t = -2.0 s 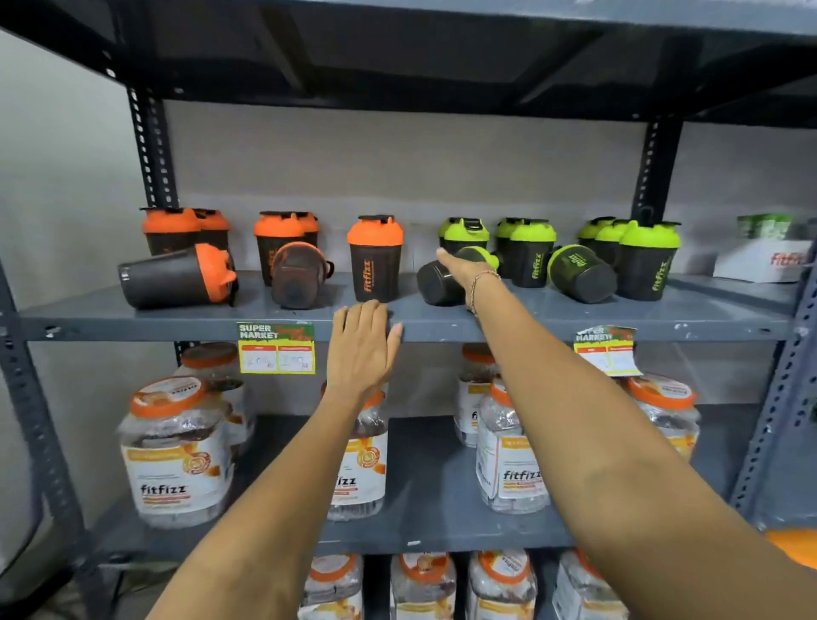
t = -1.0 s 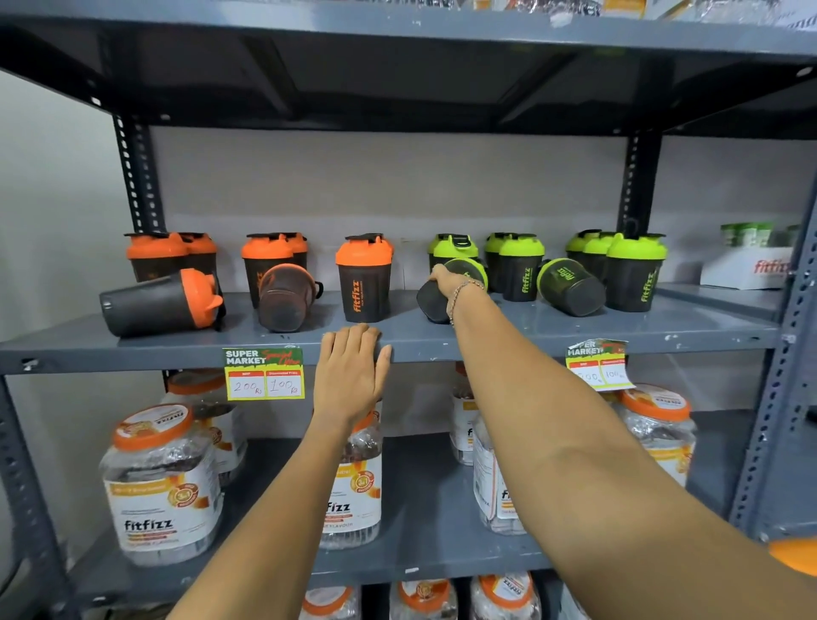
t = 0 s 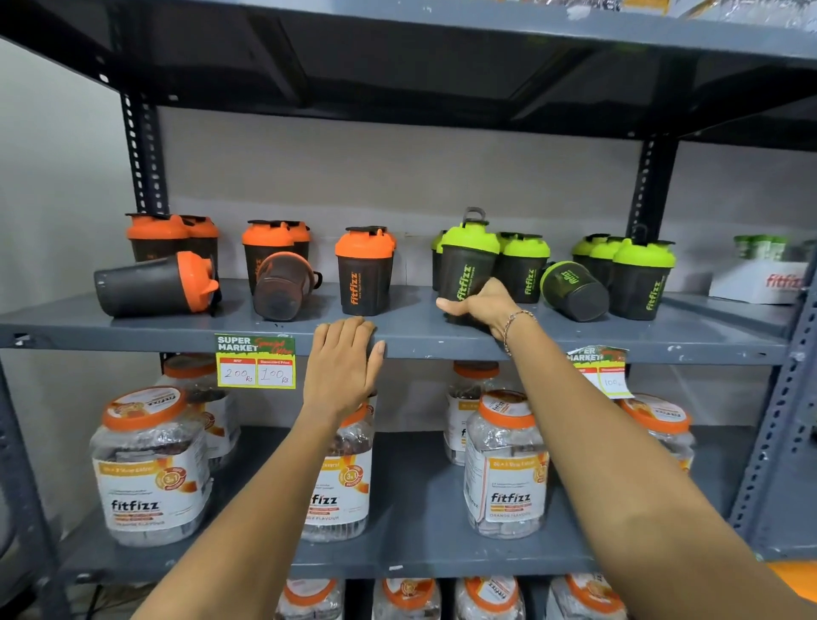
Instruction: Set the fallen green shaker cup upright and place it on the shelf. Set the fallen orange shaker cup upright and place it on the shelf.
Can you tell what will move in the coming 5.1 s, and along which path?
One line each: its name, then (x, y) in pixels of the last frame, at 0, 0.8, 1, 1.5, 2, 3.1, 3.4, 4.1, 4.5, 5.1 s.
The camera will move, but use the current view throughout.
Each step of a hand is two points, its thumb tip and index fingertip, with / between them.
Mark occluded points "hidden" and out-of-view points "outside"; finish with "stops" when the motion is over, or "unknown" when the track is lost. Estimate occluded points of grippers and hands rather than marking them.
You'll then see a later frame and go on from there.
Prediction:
black shaker cup with green lid: (467, 265) (443, 274) stops
black shaker cup with green lid: (574, 290) (574, 290) (574, 290) (582, 291) (580, 292) (539, 275) stops
left hand: (378, 340)/(368, 332) (379, 338)/(368, 330) (397, 342)/(390, 332) (508, 350)/(494, 337) (508, 347)/(491, 333) (506, 347)/(484, 332) (503, 347)/(481, 333) (429, 356)/(409, 336) (271, 363)/(255, 337) (207, 344)/(206, 330)
right hand: (434, 309)/(449, 295) (425, 318)/(444, 306) (475, 302)/(487, 287) (610, 267)/(613, 285) (578, 275)/(580, 288) (534, 313)/(542, 300) (530, 314)/(543, 302) (476, 303)/(480, 305) (328, 296)/(339, 328) (255, 286)/(297, 292)

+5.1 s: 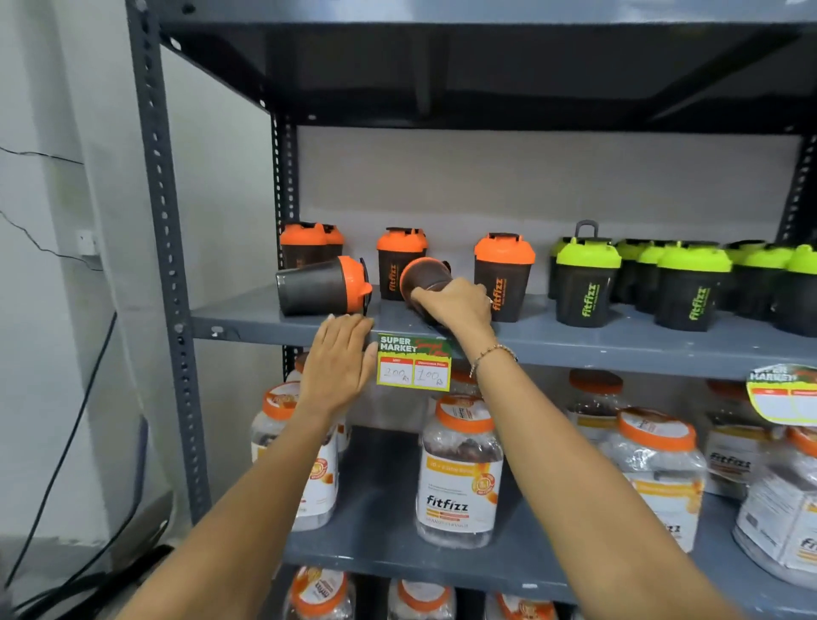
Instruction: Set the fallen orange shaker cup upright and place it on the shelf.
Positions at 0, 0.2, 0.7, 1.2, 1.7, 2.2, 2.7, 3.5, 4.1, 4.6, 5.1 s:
black shaker cup with orange lid: (428, 285) (429, 289) (435, 290) (429, 263) (433, 271) stops
black shaker cup with orange lid: (324, 288) (324, 288) (324, 288) (324, 288) (324, 288) (324, 288) (314, 287) (334, 288) (348, 287) (318, 252) (327, 267)
left hand: (371, 343)/(363, 330) (371, 345)/(364, 328) (370, 346)/(364, 327) (370, 346)/(364, 322) (371, 348)/(365, 321) (340, 354)/(324, 319) (250, 332)/(247, 316) stops
right hand: (414, 289)/(442, 296) (417, 284)/(443, 298) (419, 276)/(449, 285) (414, 278)/(416, 285) (416, 311)/(434, 305) (412, 316)/(412, 304) (315, 249)/(367, 273) (305, 258)/(346, 245) (318, 271)/(360, 283) (292, 271)/(306, 271) (304, 310)/(331, 279)

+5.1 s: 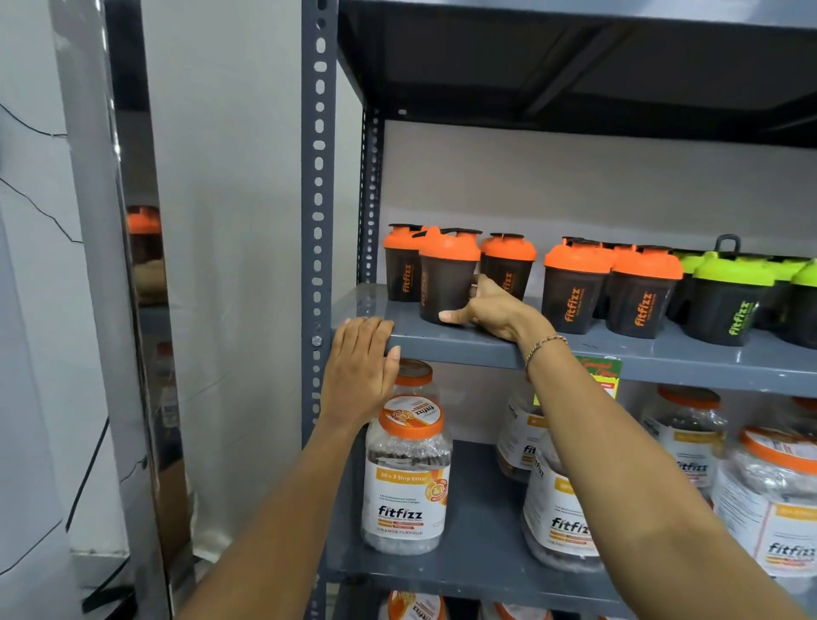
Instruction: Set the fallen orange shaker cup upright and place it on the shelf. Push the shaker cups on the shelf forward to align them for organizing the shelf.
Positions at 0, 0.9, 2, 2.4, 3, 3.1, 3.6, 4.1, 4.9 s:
black shaker cup with orange lid: (574, 286) (574, 286) (529, 280) (517, 279) stops
black shaker cup with orange lid: (448, 275) (436, 274) (390, 266) stops
left hand: (395, 347)/(384, 328) (395, 342)/(386, 330) (413, 305)/(364, 277) (414, 310)/(372, 277) (410, 308)/(375, 287) (409, 307)/(375, 287) (412, 309)/(376, 288) (507, 313)/(474, 304) (535, 312)/(491, 294)
right hand: (439, 322)/(453, 288) (431, 315)/(446, 290) (502, 311)/(549, 298) (494, 317)/(535, 302) (496, 314)/(535, 304) (495, 314)/(535, 304) (495, 314)/(536, 302) (620, 315)/(680, 311) (618, 318)/(665, 307)

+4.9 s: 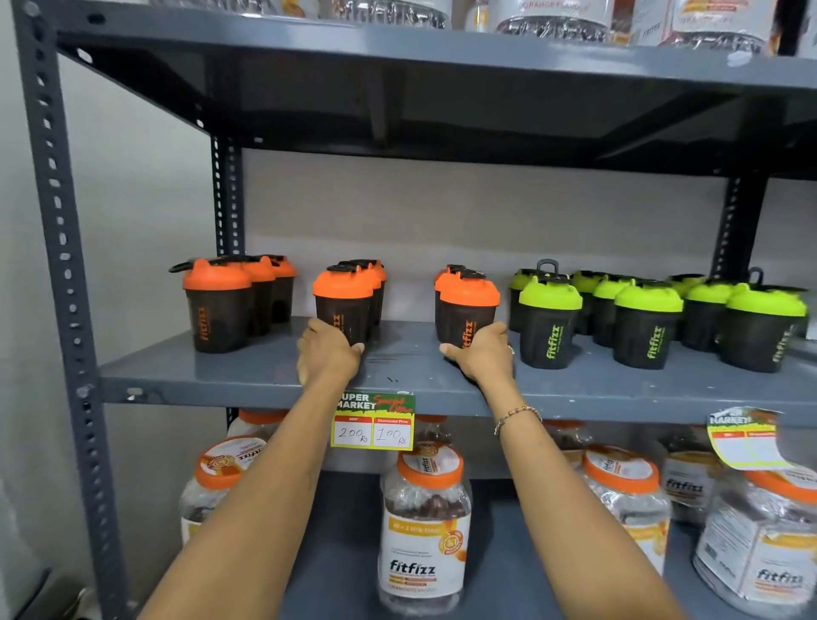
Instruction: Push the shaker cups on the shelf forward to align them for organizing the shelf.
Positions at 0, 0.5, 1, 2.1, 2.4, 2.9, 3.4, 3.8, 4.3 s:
black shaker cup with green lid: (549, 323) (549, 323) (552, 320) (578, 322) (581, 321) (597, 325) (592, 320) (587, 320) (585, 320)
left hand: (358, 343)/(315, 327) (361, 347)/(307, 325) (489, 352)/(433, 319) (486, 352)/(441, 339) (489, 352)/(444, 338) (557, 358)/(524, 348) (606, 350)/(553, 326) (604, 354)/(540, 326) (592, 353)/(547, 340)
right hand: (441, 346)/(492, 332) (445, 344)/(490, 332) (529, 351)/(589, 331) (556, 358)/(597, 337) (559, 357)/(599, 338) (624, 359)/(647, 344) (746, 360)/outside (725, 351)/(771, 339) (624, 354)/(664, 332)

